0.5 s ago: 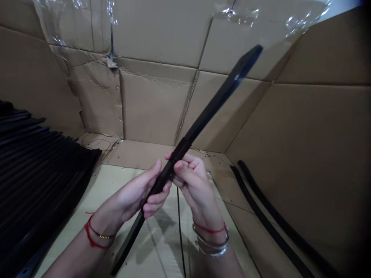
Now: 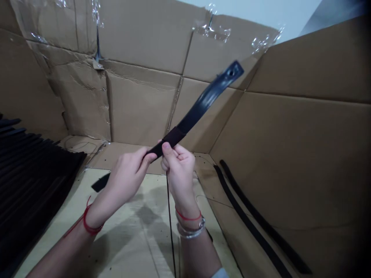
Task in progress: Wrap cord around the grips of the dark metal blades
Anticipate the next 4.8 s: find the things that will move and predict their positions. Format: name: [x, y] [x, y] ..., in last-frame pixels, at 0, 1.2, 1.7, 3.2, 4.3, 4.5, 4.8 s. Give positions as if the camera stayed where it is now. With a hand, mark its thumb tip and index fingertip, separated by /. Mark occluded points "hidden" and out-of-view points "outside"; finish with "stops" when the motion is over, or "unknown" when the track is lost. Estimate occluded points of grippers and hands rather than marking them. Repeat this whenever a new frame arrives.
curved dark metal blade: [164, 145] [164, 143] [166, 146] [164, 138] [170, 140] [171, 141] [165, 140]
dark brown cord: [169, 197] [165, 194] [167, 190] [159, 187] [162, 189] [166, 188] [161, 190]
left hand: [157, 155]/[150, 167] [158, 153]/[154, 166] [158, 152]/[155, 165] [156, 148]/[153, 162] [157, 151]/[153, 161] [158, 152]/[156, 168] [151, 146]/[149, 168]
right hand: [166, 143]/[161, 145] [164, 138]/[162, 145] [162, 141]/[159, 145] [158, 141]/[160, 148] [165, 140]/[162, 140] [164, 141]/[164, 148] [160, 141]/[154, 143]

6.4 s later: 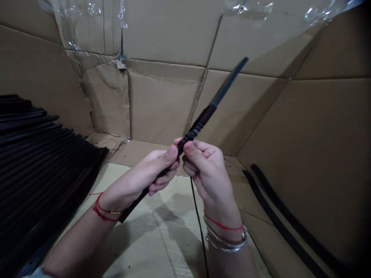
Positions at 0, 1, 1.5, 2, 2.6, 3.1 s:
curved dark metal blade: [188, 137] [192, 134] [190, 138] [178, 136] [191, 138] [177, 144]
dark brown cord: [194, 193] [190, 197] [191, 194] [189, 193] [203, 203] [203, 219]
left hand: [183, 145]/[177, 168] [180, 143]/[176, 163] [181, 145]/[178, 168] [175, 142]/[180, 159] [184, 145]/[184, 179] [170, 138]/[168, 176]
right hand: [179, 137]/[173, 143] [182, 138]/[181, 148] [181, 142]/[174, 145] [178, 139]/[178, 156] [192, 139]/[188, 160] [180, 147]/[179, 167]

